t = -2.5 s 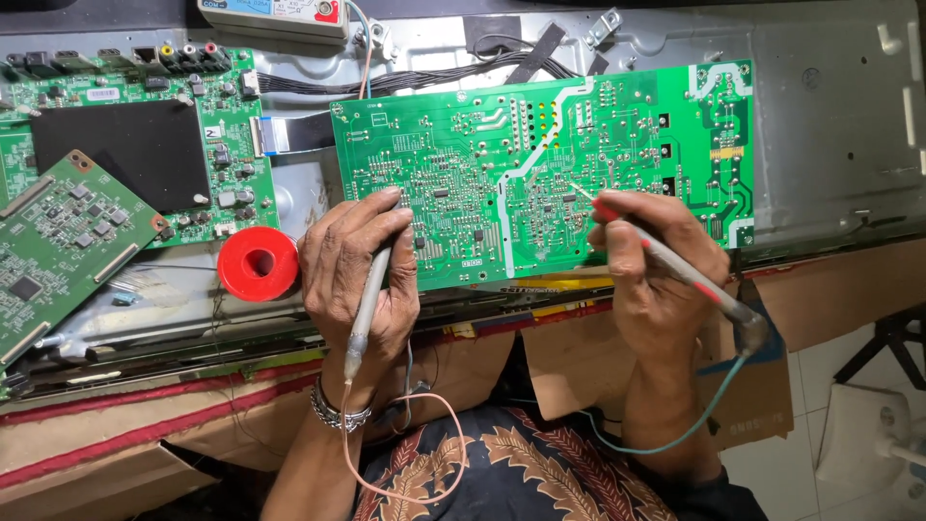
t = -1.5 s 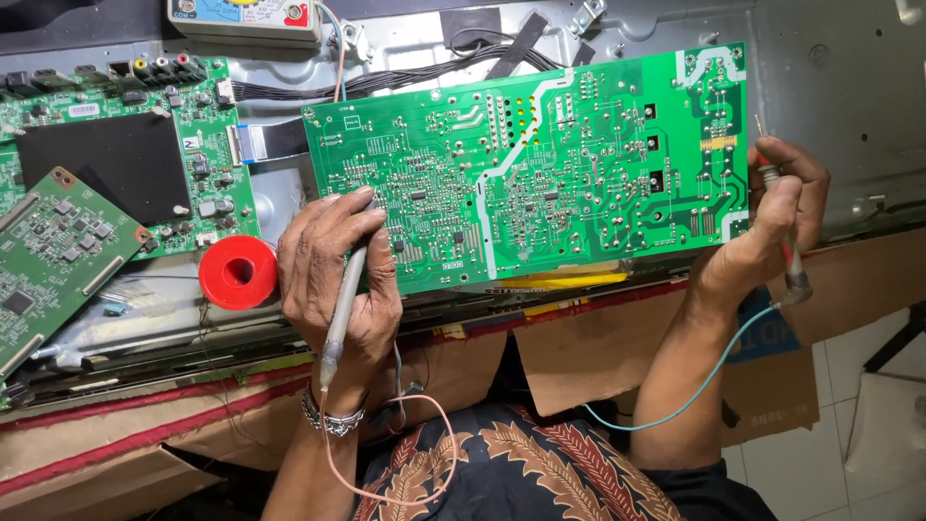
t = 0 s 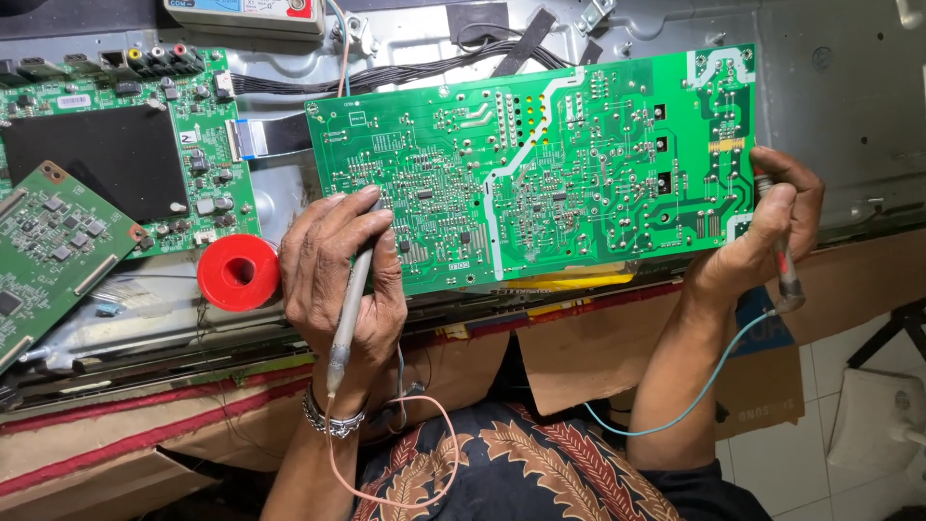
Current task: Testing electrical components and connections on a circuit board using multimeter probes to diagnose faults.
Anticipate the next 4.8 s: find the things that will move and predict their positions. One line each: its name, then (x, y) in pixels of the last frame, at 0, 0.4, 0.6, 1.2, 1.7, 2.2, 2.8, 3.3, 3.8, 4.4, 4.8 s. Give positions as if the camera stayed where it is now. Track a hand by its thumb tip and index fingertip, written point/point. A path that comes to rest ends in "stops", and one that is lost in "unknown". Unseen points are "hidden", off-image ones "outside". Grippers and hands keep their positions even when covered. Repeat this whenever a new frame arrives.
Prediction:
gray multimeter probe with pink lead: (350, 311) (351, 312) (350, 312) (349, 311) (351, 309) (352, 309) (352, 308) (352, 311) (353, 310) (353, 310) (444, 327)
left hand: (385, 233)/(384, 216) (385, 235)/(385, 217) (385, 235)/(385, 217) (385, 233)/(384, 216) (386, 233)/(383, 216) (386, 233)/(386, 216) (386, 235)/(383, 217) (388, 233)/(384, 215) (388, 235)/(384, 217) (390, 236)/(386, 219) (516, 261)/(513, 234)

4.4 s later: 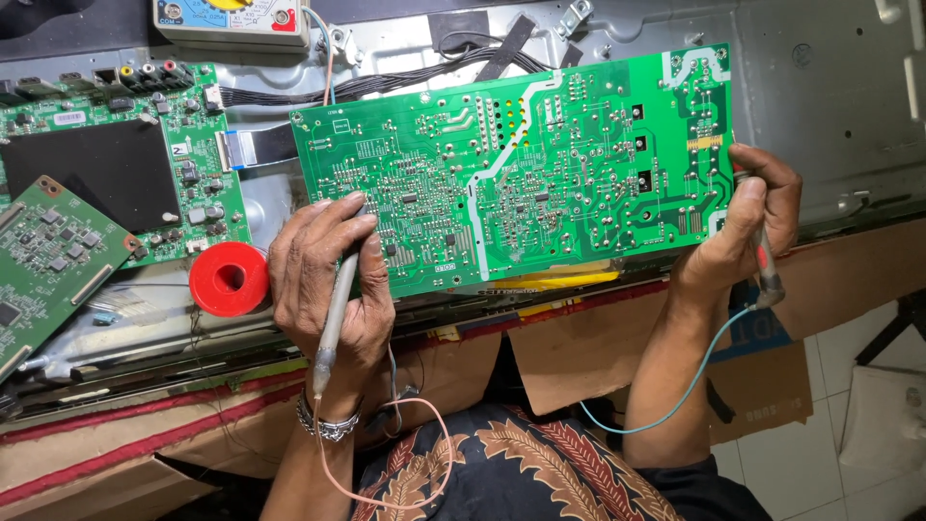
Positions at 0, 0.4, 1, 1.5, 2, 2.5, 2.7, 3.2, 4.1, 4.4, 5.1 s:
gray multimeter probe with pink lead: (337, 311) (425, 326) (470, 297) (472, 300) (471, 303) (471, 300) (470, 298) (473, 298) (474, 294) (474, 294) (485, 291)
red and gray multimeter probe with teal lead: (758, 239) (756, 240) (761, 243) (733, 249) (686, 230) (676, 226) stops
left hand: (371, 239)/(369, 222) (494, 260)/(490, 234) (532, 251)/(531, 225) (535, 252)/(534, 227) (533, 254)/(531, 229) (533, 252)/(531, 227) (533, 251)/(531, 226) (536, 250)/(536, 228) (537, 252)/(537, 230) (538, 252)/(538, 230) (549, 242)/(545, 224)
right hand: (756, 188)/(737, 157) (756, 189)/(737, 157) (760, 190)/(750, 159) (710, 200)/(711, 166) (637, 174)/(634, 168) (624, 174)/(624, 167) stops

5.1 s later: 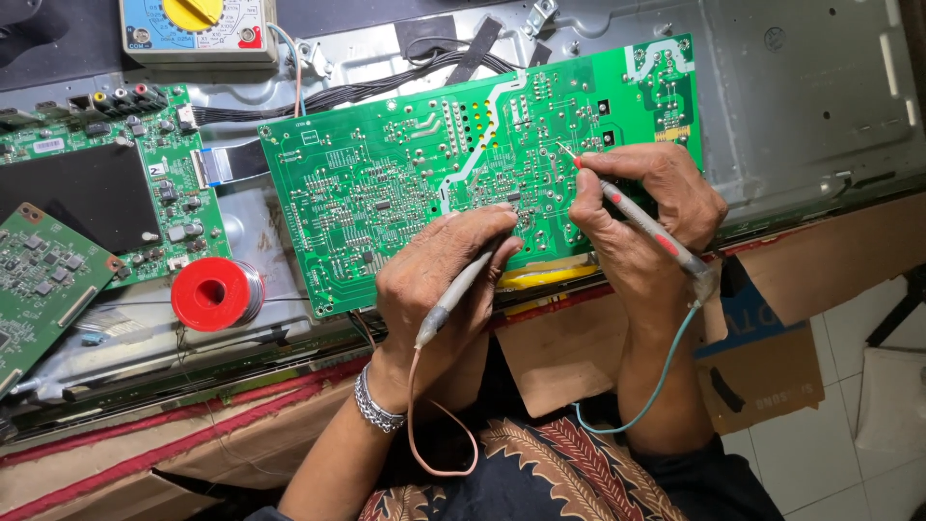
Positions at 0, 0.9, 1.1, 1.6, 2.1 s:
gray multimeter probe with pink lead: (456, 291) (457, 293) (430, 301) (272, 316) (256, 323)
red and gray multimeter probe with teal lead: (639, 219) (639, 216) (651, 217) (741, 203) (739, 220)
left hand: (516, 240)/(511, 222) (517, 240)/(514, 221) (502, 252)/(502, 229) (280, 249)/(304, 210) (266, 254)/(280, 211)
right hand: (589, 165)/(585, 164) (588, 164)/(585, 159) (601, 164)/(598, 158) (715, 139)/(697, 116) (713, 158)/(712, 132)

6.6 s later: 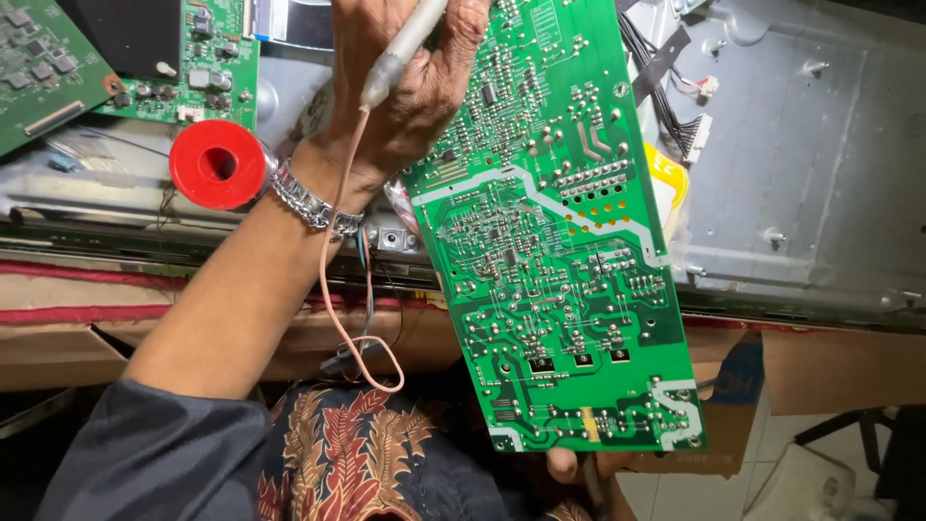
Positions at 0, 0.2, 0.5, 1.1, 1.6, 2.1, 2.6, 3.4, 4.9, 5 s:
large green circuit board with white stripe: (538, 203) (538, 211) (534, 220) (596, 205) (632, 140) (601, 128) (596, 125) (597, 138) (590, 133) (592, 132)
gray multimeter probe with pink lead: hidden (398, 21) (397, 9) outside (275, 116) (295, 153) (296, 145) (246, 66) (211, 52) (217, 51)
red and gray multimeter probe with teal lead: (595, 485) (594, 505) (590, 511) (670, 501) (873, 339) (849, 309) (847, 294) (825, 283) (811, 266) (815, 274)
right hand: (530, 426)/(553, 459) (618, 435)/(708, 488) (675, 472)/(790, 483) (680, 444)/(731, 386) (865, 231)/(838, 247) (834, 205)/(816, 214) (823, 201)/(814, 206) (860, 178)/(799, 202) (832, 172)/(786, 221) (835, 174)/(787, 220)

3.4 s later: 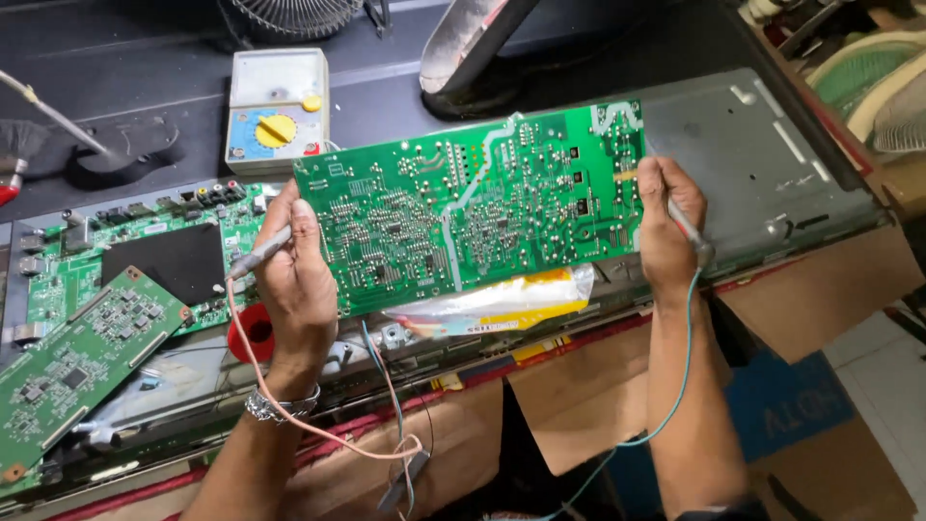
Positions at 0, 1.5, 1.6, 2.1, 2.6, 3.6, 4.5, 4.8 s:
gray multimeter probe with pink lead: (268, 249) (244, 257) (247, 257) (243, 257) (240, 261) stops

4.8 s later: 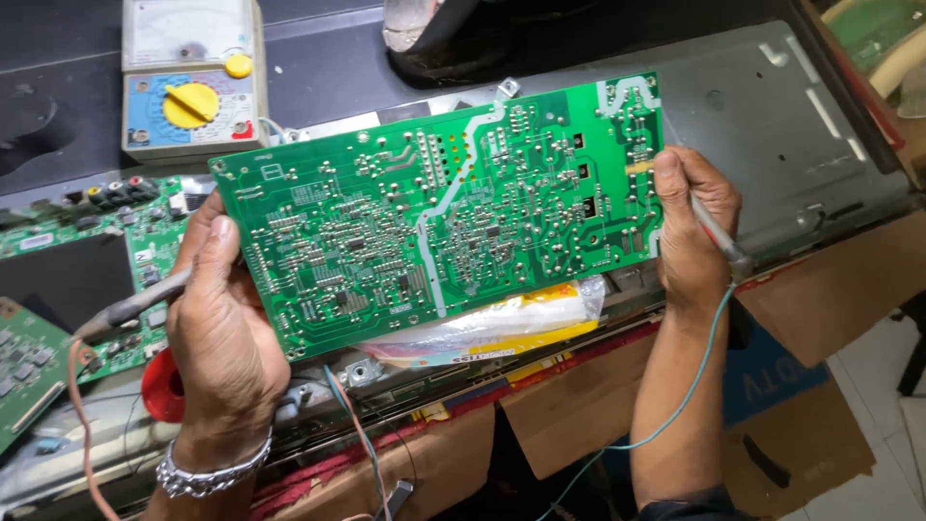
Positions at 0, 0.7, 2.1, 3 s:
gray multimeter probe with pink lead: (142, 301) (143, 297) (203, 297) (462, 357)
left hand: (221, 224)/(233, 184) (224, 222)/(237, 184) (243, 230)/(222, 189) (450, 269)/(495, 229)
right hand: (665, 153)/(656, 188) (667, 150)/(665, 196) (665, 157)/(650, 175) (655, 174)/(636, 161)

